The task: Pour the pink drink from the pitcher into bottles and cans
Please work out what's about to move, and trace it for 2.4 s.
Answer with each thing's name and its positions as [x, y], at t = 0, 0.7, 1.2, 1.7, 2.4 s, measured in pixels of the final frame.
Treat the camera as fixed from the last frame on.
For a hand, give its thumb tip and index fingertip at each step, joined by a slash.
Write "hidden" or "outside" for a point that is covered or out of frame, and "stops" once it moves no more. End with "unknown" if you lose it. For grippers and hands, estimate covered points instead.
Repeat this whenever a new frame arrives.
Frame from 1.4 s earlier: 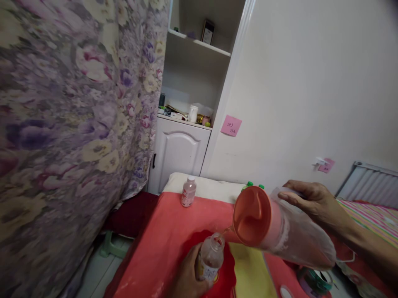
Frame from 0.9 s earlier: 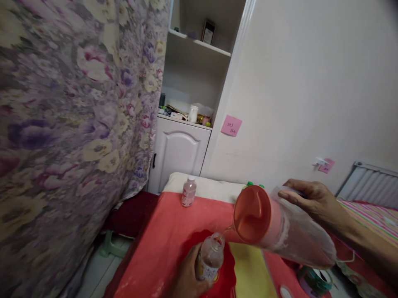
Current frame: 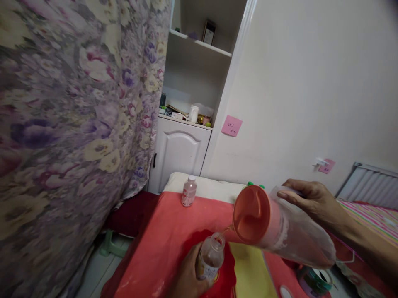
clear pitcher with orange lid: [284, 228] [282, 230] [281, 230] [280, 231] [274, 233]
right hand: [277, 192]/[282, 204] [276, 193]/[282, 205] [275, 194]/[280, 205] [273, 195]/[281, 207] [267, 198]/[273, 210]

